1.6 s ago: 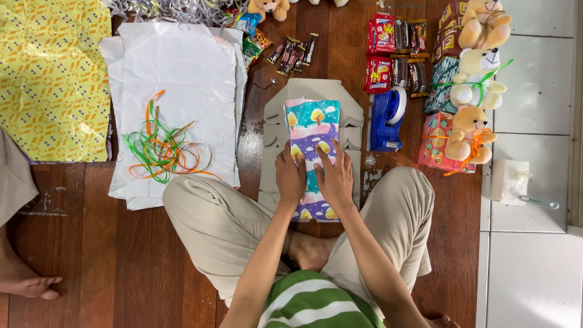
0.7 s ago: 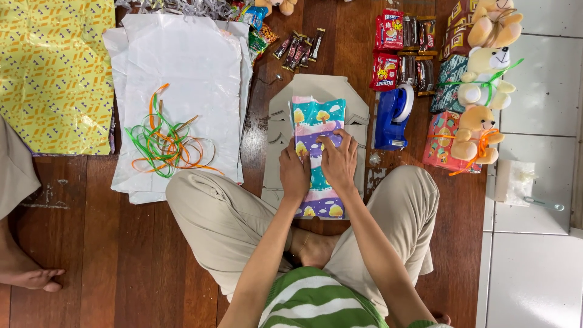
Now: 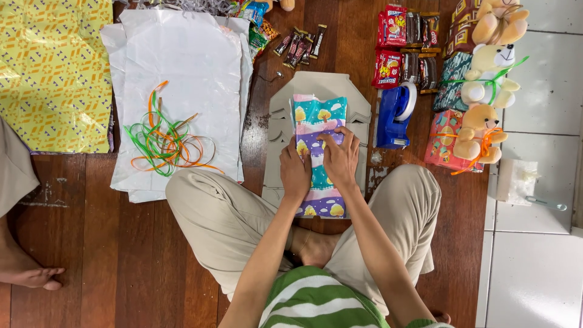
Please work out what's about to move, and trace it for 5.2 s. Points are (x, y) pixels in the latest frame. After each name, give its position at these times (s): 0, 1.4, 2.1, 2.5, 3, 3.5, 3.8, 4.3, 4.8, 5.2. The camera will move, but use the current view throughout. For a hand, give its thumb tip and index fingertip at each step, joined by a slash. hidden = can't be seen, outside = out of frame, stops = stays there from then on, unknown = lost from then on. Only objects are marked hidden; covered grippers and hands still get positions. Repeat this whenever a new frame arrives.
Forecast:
right hand: (330, 145)/(319, 140) (332, 144)/(318, 140) (318, 137)/(321, 139) (321, 138)/(322, 140) (323, 140)/(324, 141) (326, 142)/(325, 144) (328, 142)/(328, 144) (330, 142)/(329, 144) (332, 142)/(333, 146) (337, 143)/(337, 147)

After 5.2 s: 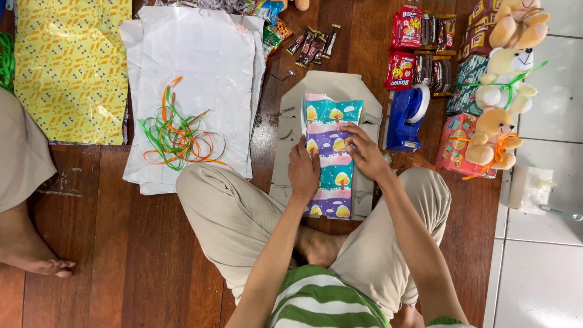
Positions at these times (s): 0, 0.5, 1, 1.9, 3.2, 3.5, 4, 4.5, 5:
right hand: (347, 145)/(347, 148) (385, 158)/(381, 159) (386, 162)/(387, 170) (344, 174)/(332, 170) (345, 172)/(333, 170) (343, 174)/(334, 170) (344, 174)/(334, 172) (347, 175)/(336, 171) (345, 180)/(335, 174)

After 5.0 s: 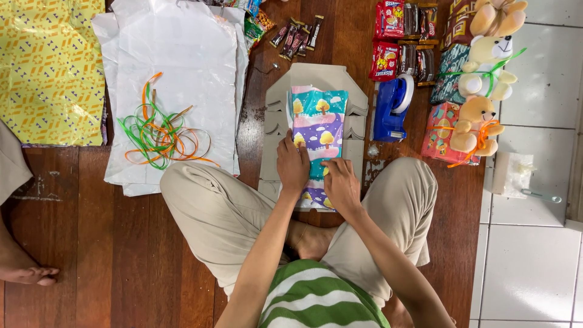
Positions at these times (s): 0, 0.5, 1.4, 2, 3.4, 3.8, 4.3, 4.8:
right hand: (332, 172)/(323, 166) (330, 174)/(321, 168) (328, 176)/(322, 165) (328, 174)/(321, 166) (328, 169)/(326, 172) (354, 156)/(348, 154) (375, 152)/(372, 152) (377, 155)/(373, 155)

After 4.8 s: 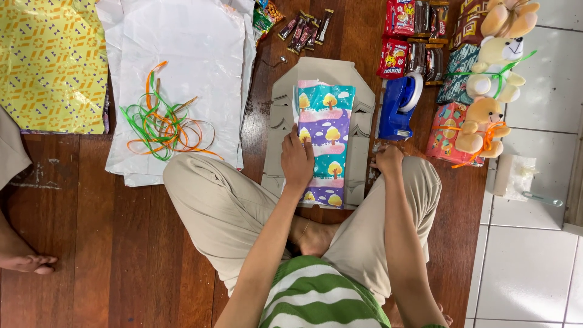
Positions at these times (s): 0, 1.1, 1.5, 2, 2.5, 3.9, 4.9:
gift box in teal and purple tree-patterned wrapping paper: (323, 140) (321, 140) (320, 139) (321, 139) (321, 139) (319, 133) (320, 124)
left hand: (308, 138)/(296, 126) (306, 138)/(294, 126) (305, 138)/(293, 126) (306, 138)/(293, 126) (306, 137)/(294, 125) (300, 130)/(288, 112) (299, 158)/(302, 161)
right hand: (380, 152)/(376, 152) (342, 159)/(338, 158) (323, 157)/(324, 157) (325, 161)/(327, 163) (376, 150)/(373, 150) (340, 150)/(345, 134) (331, 167)/(330, 171)

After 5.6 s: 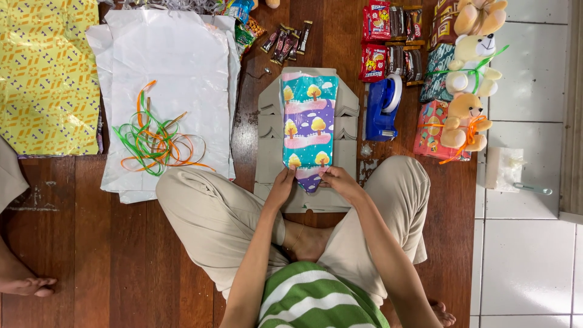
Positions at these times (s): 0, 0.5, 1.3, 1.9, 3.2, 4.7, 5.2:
left hand: (293, 166)/(297, 162) (287, 167)/(293, 168) (289, 157)/(304, 142) (290, 162)/(310, 163) (306, 164)/(304, 161) (306, 157)/(302, 155) (306, 154)/(305, 150)
right hand: (320, 174)/(316, 173) (322, 173)/(317, 173) (327, 159)/(304, 152) (328, 157)/(307, 160) (319, 161)/(317, 161) (314, 155)/(314, 156) (313, 152)/(314, 151)

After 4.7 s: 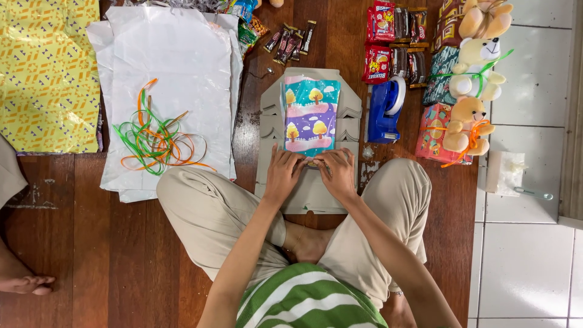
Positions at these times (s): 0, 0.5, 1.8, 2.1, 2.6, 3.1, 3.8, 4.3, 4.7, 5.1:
left hand: (307, 161)/(303, 159) (307, 157)/(306, 153) (310, 156)/(283, 134) stops
right hand: (315, 158)/(315, 160) (314, 155)/(315, 154) (393, 126)/(391, 131) (393, 125)/(391, 133) (389, 136)/(387, 150) (389, 143)/(387, 148) (373, 151)/(373, 151) (314, 152)/(310, 154) (311, 151)/(310, 150) (311, 157)/(310, 150)

